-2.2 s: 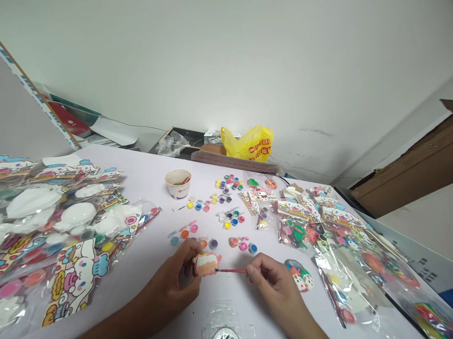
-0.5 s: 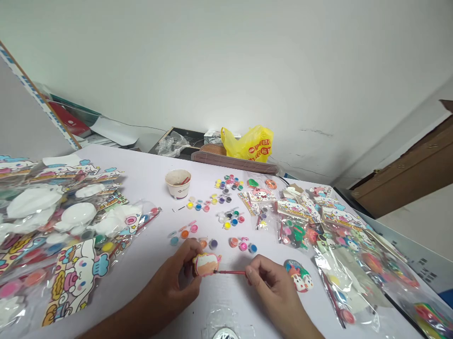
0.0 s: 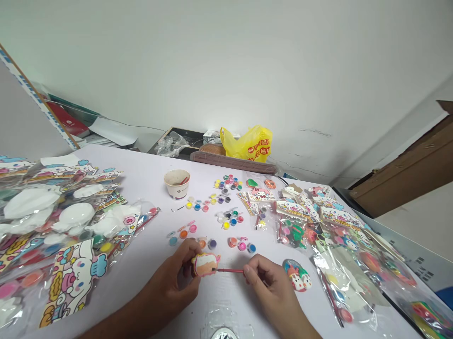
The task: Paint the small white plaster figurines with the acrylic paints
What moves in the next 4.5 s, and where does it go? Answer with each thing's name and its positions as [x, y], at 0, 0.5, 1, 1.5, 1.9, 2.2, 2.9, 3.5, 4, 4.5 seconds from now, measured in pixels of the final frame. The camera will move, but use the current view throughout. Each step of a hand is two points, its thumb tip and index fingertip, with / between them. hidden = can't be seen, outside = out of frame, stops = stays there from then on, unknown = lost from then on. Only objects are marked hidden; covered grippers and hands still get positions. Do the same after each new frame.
small plaster figurine painted peach and yellow: [205, 265] [205, 264] [206, 265] [206, 265] [205, 265] [206, 267] [212, 291] [212, 295] stops
thin red paintbrush: [231, 270] [230, 269] [226, 271] [230, 268] [233, 264] [242, 253] [226, 254] [211, 245] stops
left hand: [202, 273]/[204, 265] [201, 275]/[203, 266] [201, 277]/[203, 268] [200, 276]/[203, 268] [201, 275]/[203, 268] [199, 278]/[202, 269] [196, 304]/[205, 292] [189, 311]/[205, 296] [189, 315]/[205, 292] [186, 314]/[206, 293]
right hand: [245, 264]/[252, 284] [244, 263]/[251, 283] [242, 264]/[247, 284] [245, 262]/[250, 280] [245, 262]/[250, 281] [255, 253]/[258, 270] [234, 257]/[235, 264] [217, 249]/[223, 253] [215, 243]/[221, 245] [217, 242]/[223, 243]

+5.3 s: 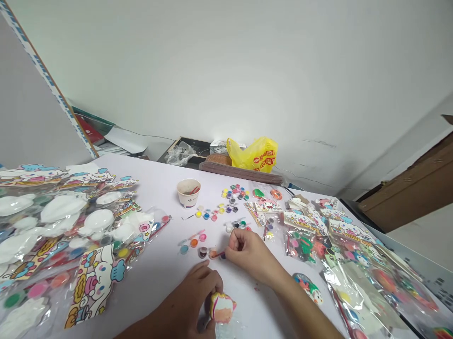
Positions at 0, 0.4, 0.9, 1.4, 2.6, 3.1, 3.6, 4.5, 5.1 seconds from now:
right hand: [229, 254]/[235, 254] [227, 253]/[232, 254] [227, 250]/[232, 254] [229, 254]/[231, 260] [231, 244]/[235, 253] [227, 249]/[230, 257] [227, 251]/[229, 258] [229, 246]/[233, 253] [228, 252]/[230, 257]

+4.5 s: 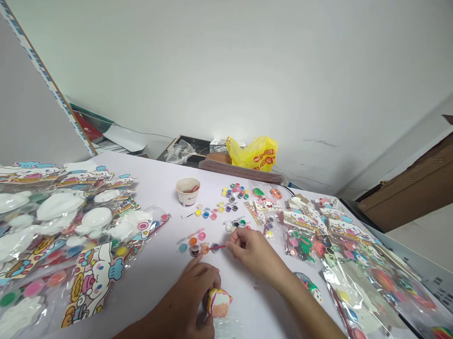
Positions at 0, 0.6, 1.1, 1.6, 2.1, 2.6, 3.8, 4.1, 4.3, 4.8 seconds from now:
small plaster figurine painted peach and yellow: [219, 303] [219, 303] [219, 297] [218, 282] [215, 276] [216, 276] [214, 271] [214, 261] [214, 254] [215, 250]
thin red paintbrush: [221, 247] [219, 247] [234, 249] [245, 275] [244, 276] [243, 280] [239, 273] [234, 253] [234, 251] [229, 254]
left hand: [199, 315]/[218, 297] [199, 319]/[218, 300] [203, 312]/[213, 296] [207, 295]/[212, 285] [206, 288]/[210, 281] [207, 290]/[210, 282] [208, 280]/[212, 270] [206, 270]/[211, 261] [206, 262]/[211, 251] [208, 259]/[212, 246]
right hand: [229, 244]/[232, 252] [227, 250]/[230, 256] [246, 248]/[254, 261] [258, 270]/[263, 290] [257, 271]/[264, 292] [256, 274]/[263, 293] [254, 268]/[258, 288] [250, 251]/[252, 269] [248, 249]/[249, 267] [241, 252]/[244, 269]

